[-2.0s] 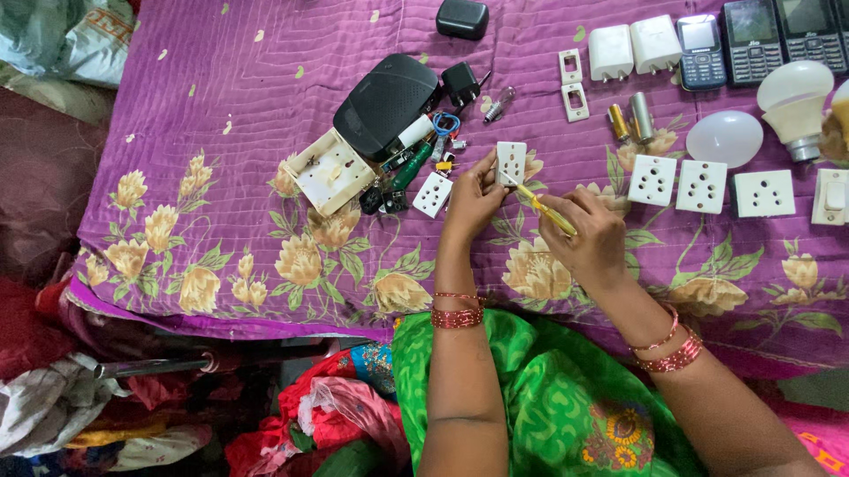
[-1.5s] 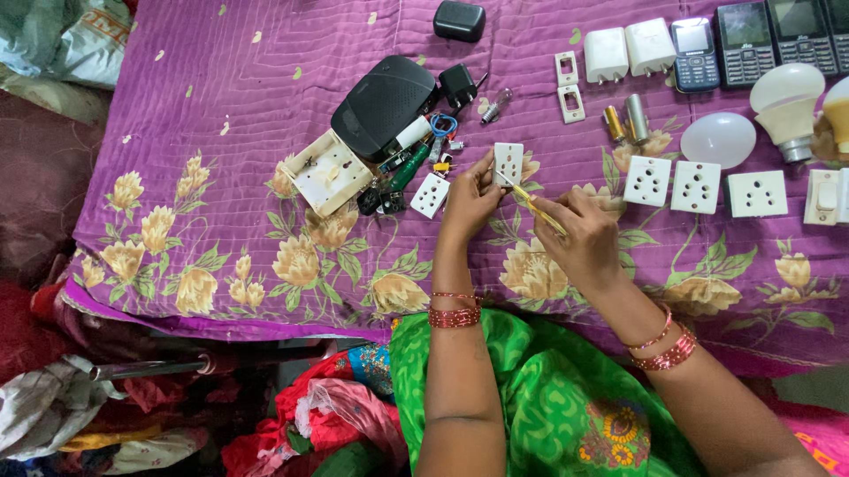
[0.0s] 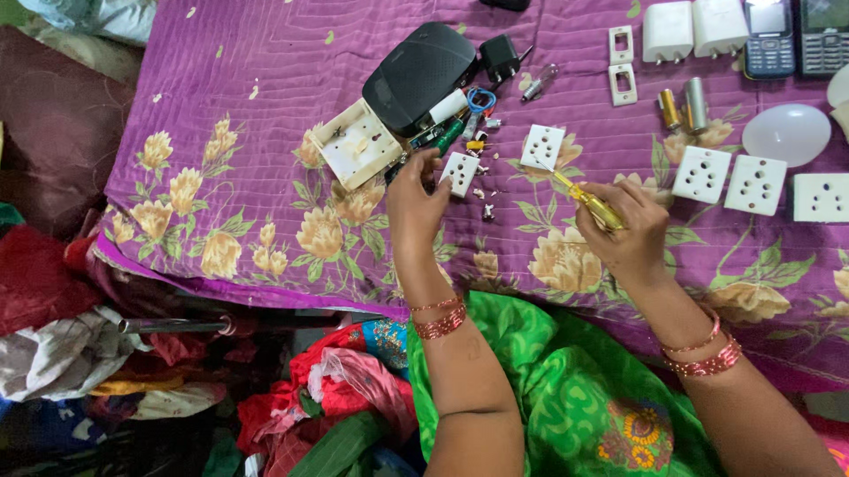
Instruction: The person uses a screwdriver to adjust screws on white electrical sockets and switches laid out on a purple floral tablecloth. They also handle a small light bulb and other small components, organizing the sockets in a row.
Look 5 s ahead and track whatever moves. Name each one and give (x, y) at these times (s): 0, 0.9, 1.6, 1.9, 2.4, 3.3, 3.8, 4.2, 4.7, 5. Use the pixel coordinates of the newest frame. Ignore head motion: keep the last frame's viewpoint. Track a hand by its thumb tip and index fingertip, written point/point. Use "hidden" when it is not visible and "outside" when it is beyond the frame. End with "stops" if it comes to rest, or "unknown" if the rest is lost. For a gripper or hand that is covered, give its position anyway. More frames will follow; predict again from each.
yellow-handled screwdriver: (590, 204) (612, 196) (609, 197) (616, 190) (608, 196) (658, 213) (698, 200) (661, 206) stops
small white five-pin socket: (541, 147) (541, 147) hidden hidden hidden (626, 175) (598, 168) (597, 178) (600, 173) (603, 170)
small white five-pin socket: (459, 174) (508, 134) (544, 137) (553, 126) (594, 143) (644, 143) (642, 137) (641, 151) (650, 164) (661, 168)
left hand: (451, 180)/(437, 150) (522, 153)/(494, 108) (559, 154)/(537, 121) (545, 134)/(543, 111) (601, 166)/(594, 122) (629, 210)/(634, 124) (603, 185)/(615, 115) (623, 182)/(651, 117) (638, 194)/(656, 127) (629, 206)/(637, 135)
right hand: (579, 202)/(585, 187) (603, 197)/(610, 181) (604, 202)/(613, 183) (607, 195)/(625, 164) (608, 210)/(618, 178) (667, 219)/(675, 198) (692, 214)/(710, 190) (665, 219)/(680, 197) stops

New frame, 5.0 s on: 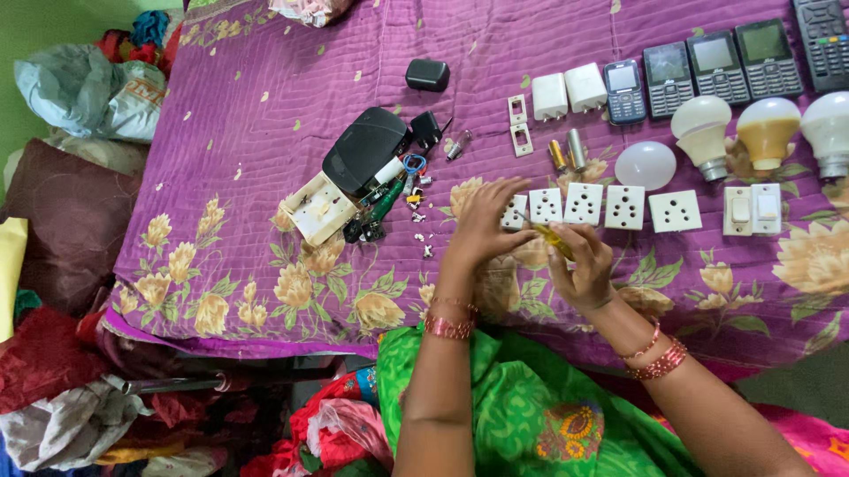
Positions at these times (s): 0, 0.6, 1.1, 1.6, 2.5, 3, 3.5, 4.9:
yellow-handled screwdriver: (550, 237) (577, 230) (552, 250) (545, 261) (541, 258) (542, 254) (560, 265) (647, 198)
left hand: (538, 238)/(531, 182) (521, 237)/(515, 182) (538, 239)/(532, 179) (580, 227)/(578, 177) (589, 233)/(583, 176) (584, 233)/(575, 174) stops
right hand: (553, 241)/(557, 222) (573, 236)/(582, 214) (555, 249)/(556, 235) (550, 268)/(548, 243) (546, 264)/(544, 241) (548, 261)/(546, 240) (558, 264)/(565, 257) (649, 236)/(663, 192)

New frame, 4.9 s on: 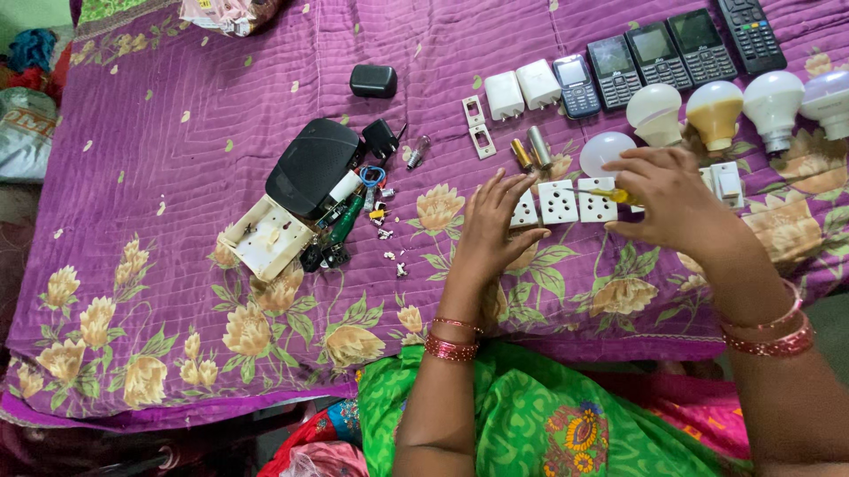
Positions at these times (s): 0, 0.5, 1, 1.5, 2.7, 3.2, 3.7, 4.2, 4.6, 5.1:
yellow-handled screwdriver: (604, 193) (589, 194) (551, 278) (524, 307) stops
small white five-pin socket: (479, 211) (479, 211) (479, 211) (488, 215) stops
left hand: (550, 237)/(533, 174) (551, 238)/(532, 175) (489, 206)/(469, 165) (496, 245)/(476, 189) (518, 242)/(508, 185) (498, 245)/(488, 187) (507, 246)/(497, 185) (517, 244)/(511, 189) (470, 228)/(444, 179) (397, 218)/(382, 194)
right hand: (610, 229)/(617, 186) (604, 231)/(593, 177) (537, 274)/(563, 264) (513, 287)/(531, 284) (519, 287)/(529, 281) (517, 287)/(529, 282) (516, 288)/(528, 283) (515, 287)/(529, 283) (513, 286)/(535, 288) (512, 285)/(536, 291)

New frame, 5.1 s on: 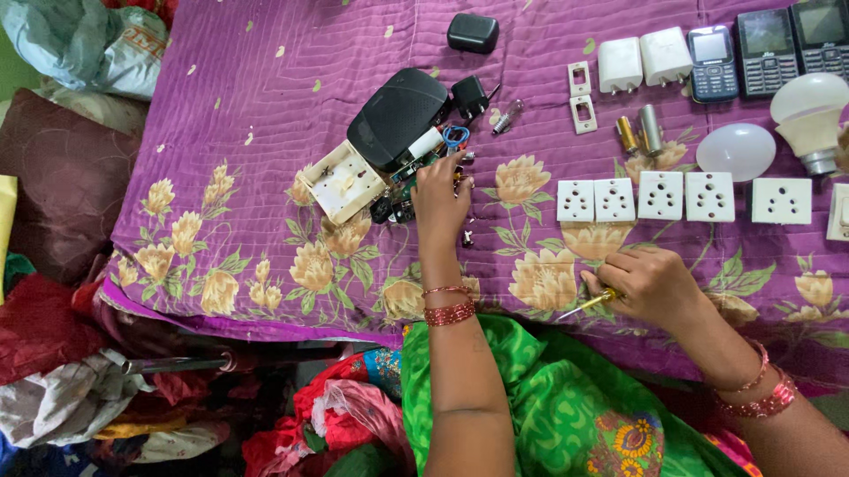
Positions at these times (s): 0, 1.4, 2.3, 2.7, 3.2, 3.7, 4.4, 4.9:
yellow-handled screwdriver: (597, 299) (591, 295) (605, 284) (599, 286) (632, 273) (663, 262) stops
small clear light bulb: (507, 117) (513, 107) (523, 181) (514, 181) (576, 196) (621, 224) (627, 221) (619, 221)
left hand: (471, 180)/(460, 152) (507, 119)/(507, 95) (528, 168)/(530, 149) (497, 156)/(527, 169) (560, 180)/(572, 162) (611, 228)/(618, 210) stops
right hand: (587, 271)/(614, 283) (591, 280)/(598, 271) (600, 258)/(624, 270) (596, 259)/(619, 271) (611, 250)/(632, 239) (633, 240)/(652, 226) (636, 236)/(653, 222) (640, 236)/(652, 219)

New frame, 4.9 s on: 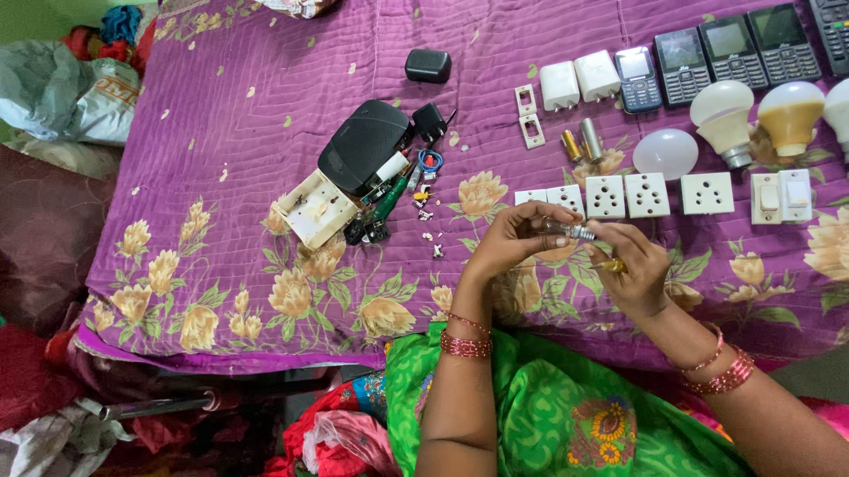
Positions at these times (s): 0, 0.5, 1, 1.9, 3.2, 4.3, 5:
yellow-handled screwdriver: (612, 265) (613, 265) (608, 271) (614, 273) (635, 121) (575, 136) (582, 171)
small clear light bulb: (564, 231) (567, 228) (570, 227) (566, 216) (630, 129) hidden hidden
left hand: (563, 241)/(570, 218) (565, 241)/(571, 215) (552, 207)/(569, 200) (562, 219)/(564, 177) (517, 190)/(515, 170) (493, 184)/(492, 171) (463, 187)/(458, 172)
right hand: (586, 243)/(593, 227) (584, 241)/(593, 228) (575, 252)/(588, 242) (574, 255)/(597, 255) (628, 155)/(641, 133) (589, 175)/(577, 133) (565, 182)/(581, 176)

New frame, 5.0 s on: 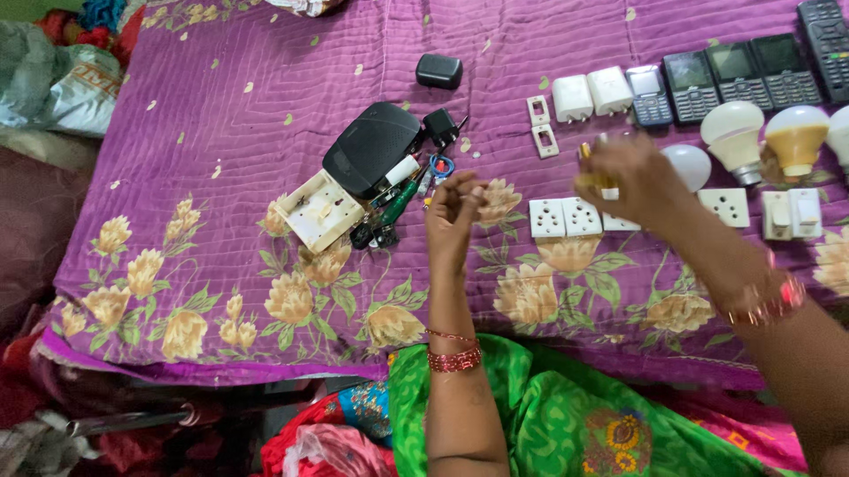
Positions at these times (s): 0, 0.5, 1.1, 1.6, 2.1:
yellow-handled screwdriver: (593, 179) (565, 297) (560, 295) (560, 284) (565, 279)
left hand: (480, 188)/(473, 173) (426, 213)/(418, 203) (458, 191)/(448, 170) (451, 187)/(438, 179) (444, 183)/(435, 177)
right hand: (575, 189)/(591, 184) (560, 291)/(556, 268) (559, 287)/(560, 270) (563, 281)/(554, 260) (566, 275)/(561, 258)

